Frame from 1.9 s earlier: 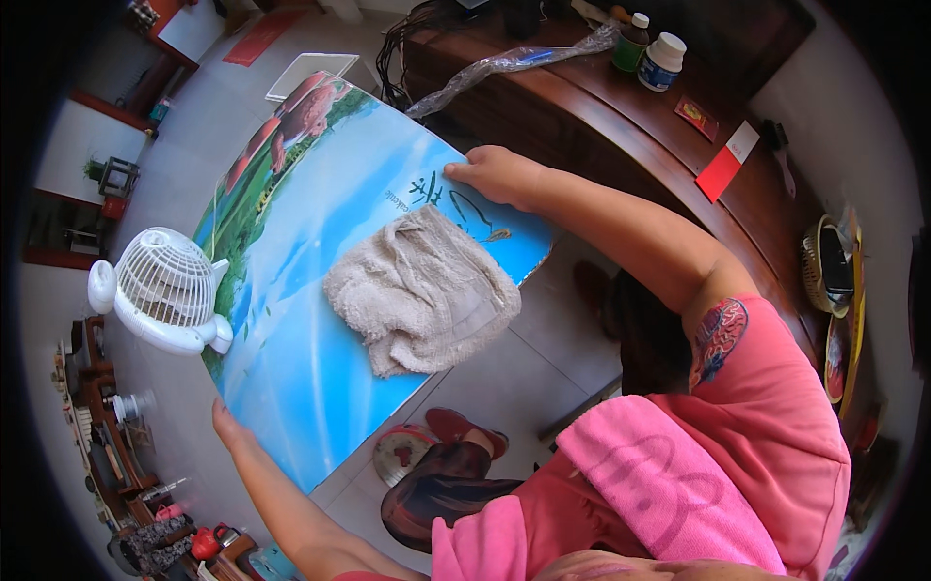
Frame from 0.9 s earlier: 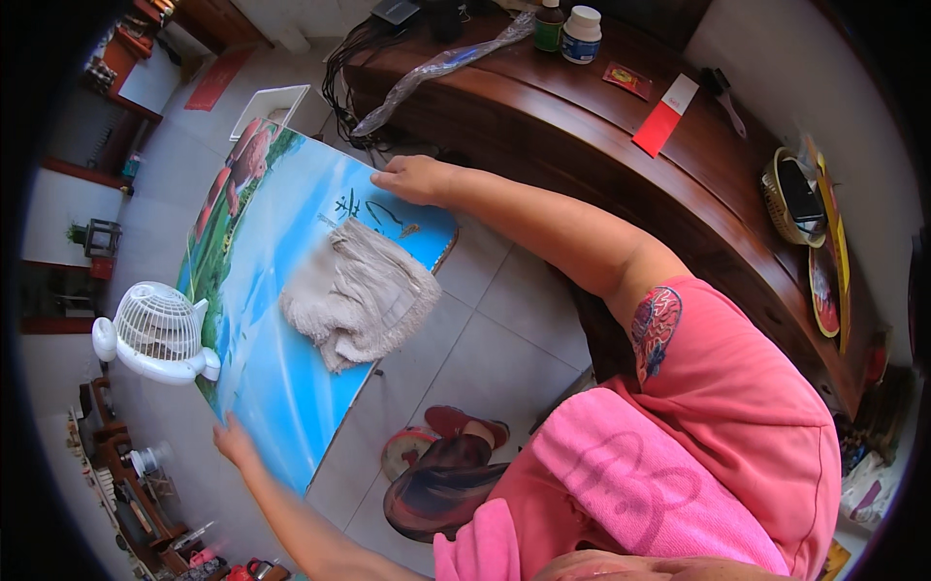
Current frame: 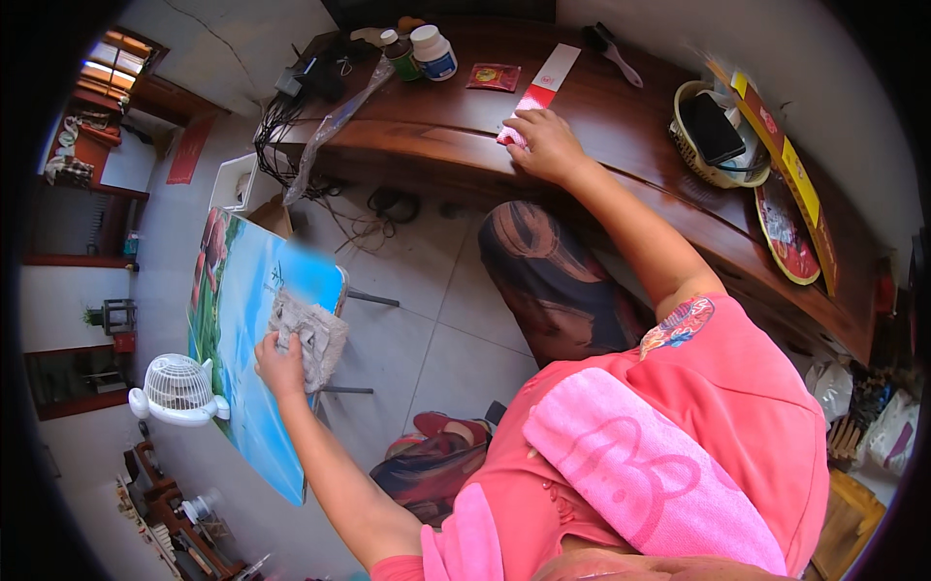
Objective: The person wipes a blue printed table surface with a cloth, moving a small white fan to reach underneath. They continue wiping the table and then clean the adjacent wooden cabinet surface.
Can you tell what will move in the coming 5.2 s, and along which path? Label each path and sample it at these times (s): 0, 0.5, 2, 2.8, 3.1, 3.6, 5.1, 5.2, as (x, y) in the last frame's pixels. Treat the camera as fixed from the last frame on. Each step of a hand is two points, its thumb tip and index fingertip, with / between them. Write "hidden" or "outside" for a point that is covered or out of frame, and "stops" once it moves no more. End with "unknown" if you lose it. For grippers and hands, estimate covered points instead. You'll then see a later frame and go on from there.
grey cleaning cloth: (308, 337) (302, 347) (267, 394) (305, 452) (309, 445) (320, 304) (412, 182) (417, 181)
red and white paper strip: (540, 93) (559, 110) (570, 88) (268, 324) (269, 323) (280, 320) stops
small dark red packet: (493, 77) (493, 77) (493, 77) (493, 77) (493, 77) (493, 77) (438, 84) (395, 95)
left hand: (292, 336)/(276, 334) (285, 347)/(266, 348) (260, 392)/(247, 370) (287, 447)/(276, 429) (294, 437)/(279, 425) (290, 315)/(306, 270) (375, 176)/(394, 154) (379, 174)/(398, 153)
right hand: (511, 146)/(510, 122) (543, 179)/(541, 135) (661, 87)/(643, 79) (313, 327)/(306, 328) (326, 338)/(313, 332) (348, 303)/(324, 253) (455, 72)/(445, 78) (414, 83)/(403, 90)

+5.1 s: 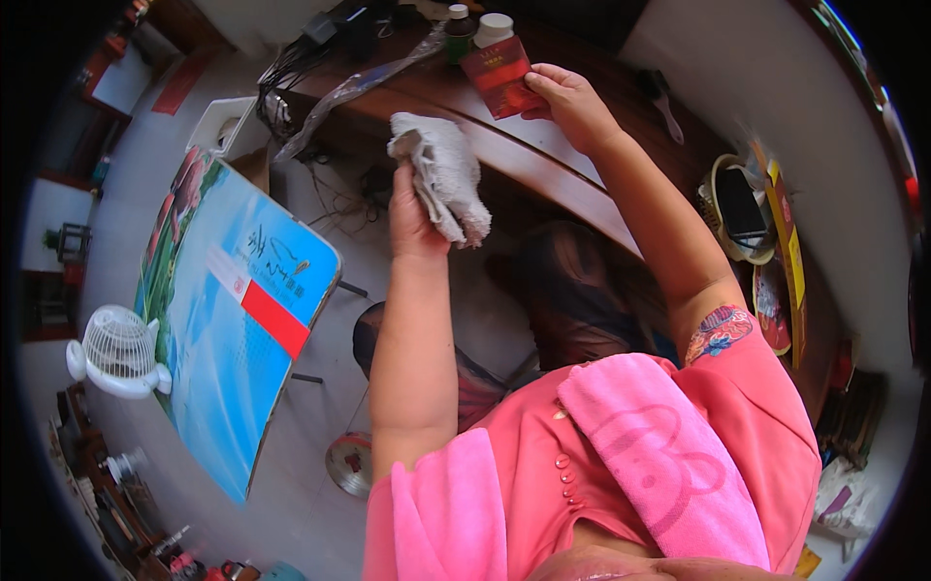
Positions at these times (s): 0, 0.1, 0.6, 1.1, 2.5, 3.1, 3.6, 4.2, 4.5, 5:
grey cleaning cloth: (441, 174) (445, 174) (448, 144) (369, 134) (411, 174) (419, 176) (418, 186) (414, 194) (414, 192) (425, 185)
small dark red packet: (502, 78) (460, 75) (265, 283) (270, 324) stops
white bottle with blue label: (495, 31) (495, 31) (495, 31) (495, 31) (603, 64) outside outside hidden hidden hidden
left hand: (402, 156)/(428, 137) (406, 154)/(430, 138) (428, 145)/(448, 151) (372, 160)/(389, 149) (371, 157)/(395, 144) (384, 154)/(405, 146) (379, 169)/(398, 159) (379, 181)/(393, 173) (383, 179)/(398, 171) (394, 173)/(408, 165)
right hand: (526, 72)/(511, 75) (489, 69)/(471, 72) (262, 260)/(266, 261) (325, 205)/(329, 195) (619, 47)/(616, 33) outside unknown

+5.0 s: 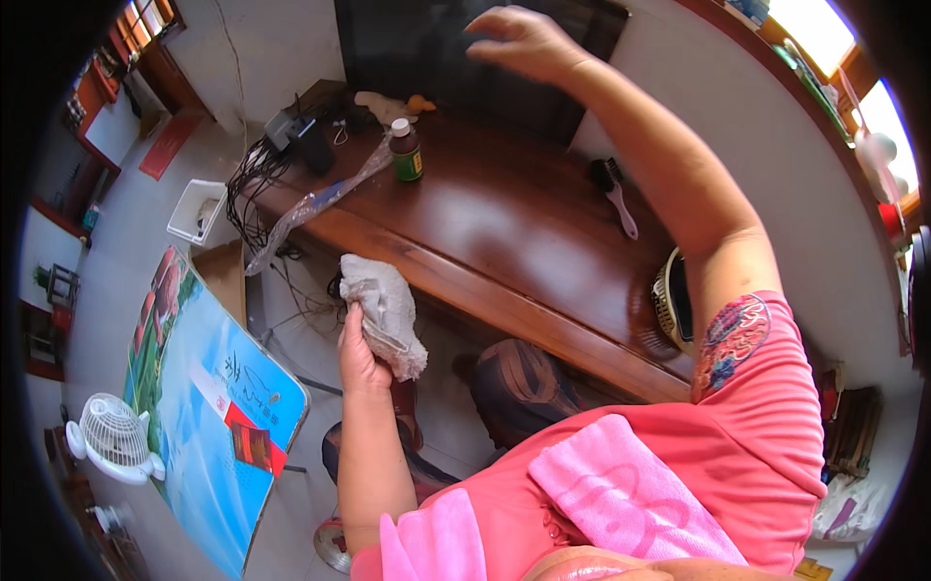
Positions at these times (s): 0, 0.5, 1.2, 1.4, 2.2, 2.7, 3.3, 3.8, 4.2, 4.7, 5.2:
grey cleaning cloth: (384, 312) (380, 305) (385, 309) (379, 315) (375, 314) (367, 323) (368, 322) (385, 296) (485, 251) (496, 186) (398, 242)
brown bottle with green label: (406, 153) (410, 154) outside outside hidden hidden hidden hidden hidden hidden hidden
left hand: (353, 303)/(367, 290) (351, 295)/(368, 283) (357, 295)/(371, 282) (346, 302)/(362, 288) (340, 307)/(356, 293) (332, 317)/(348, 303) (334, 317)/(350, 302) (362, 282)/(373, 269) (399, 253)/(394, 244) (360, 281)/(363, 270) (343, 274)/(346, 264)
right hand: (482, 42)/(480, 22) (404, 131)/(409, 123) outside outside outside outside outside unknown

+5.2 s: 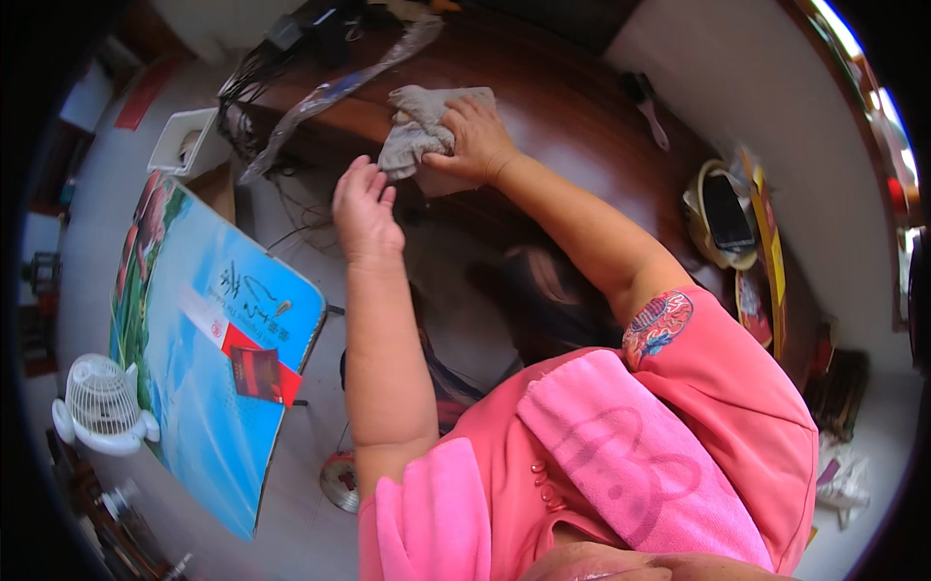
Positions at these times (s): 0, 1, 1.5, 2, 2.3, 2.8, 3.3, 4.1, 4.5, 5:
grey cleaning cloth: (429, 126) (423, 143) (602, 168) (539, 76) (501, 59) (490, 120) (510, 80) stops
long clear plastic wrapper: (332, 93) (332, 93) (332, 93) (332, 93) (332, 93) (332, 93) (328, 96) (322, 146) (542, 187) (340, 465)
left hand: (365, 162)/(364, 155) (359, 168)/(365, 162) (353, 185)/(361, 177) (357, 183)/(365, 173) (364, 173)/(370, 163) (385, 172)/(392, 162) (377, 165)/(386, 155) (373, 164)/(306, 135) (577, 215)/(536, 147) (340, 473)/(320, 467)
right hand: (433, 156)/(449, 116) (436, 178)/(428, 141) (592, 181)/(615, 153) (519, 80)/(547, 60) (486, 66)/(503, 40) (499, 133)/(492, 98) (383, 77)/(373, 57) (450, 111)/(446, 103) (559, 155)/(529, 118) (492, 256)/(448, 200)

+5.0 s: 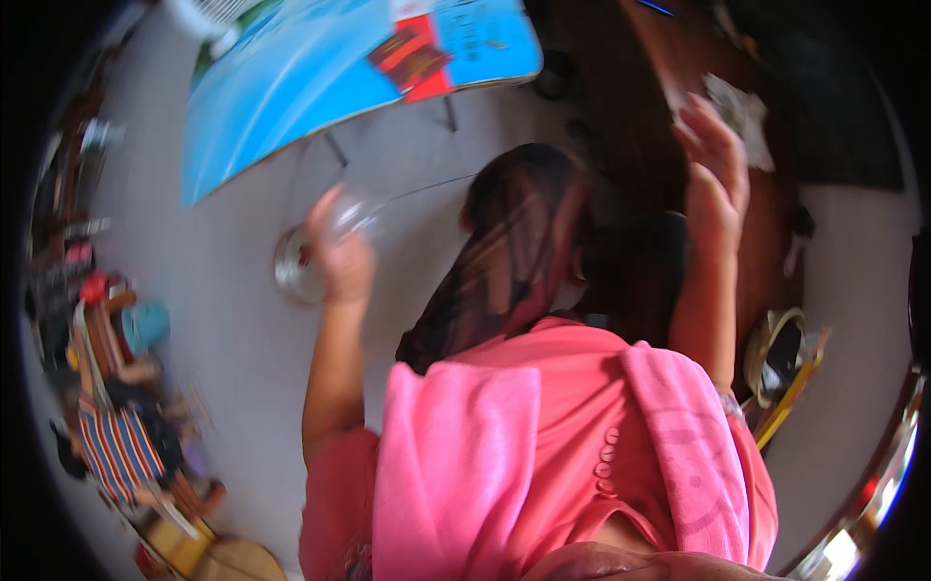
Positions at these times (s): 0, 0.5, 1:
left hand: (348, 217)/(339, 193) (400, 211)/(389, 182) (624, 181)/(627, 177)
right hand: (696, 163)/(701, 110) (686, 103)/(685, 90) (665, 21)/(658, 7)

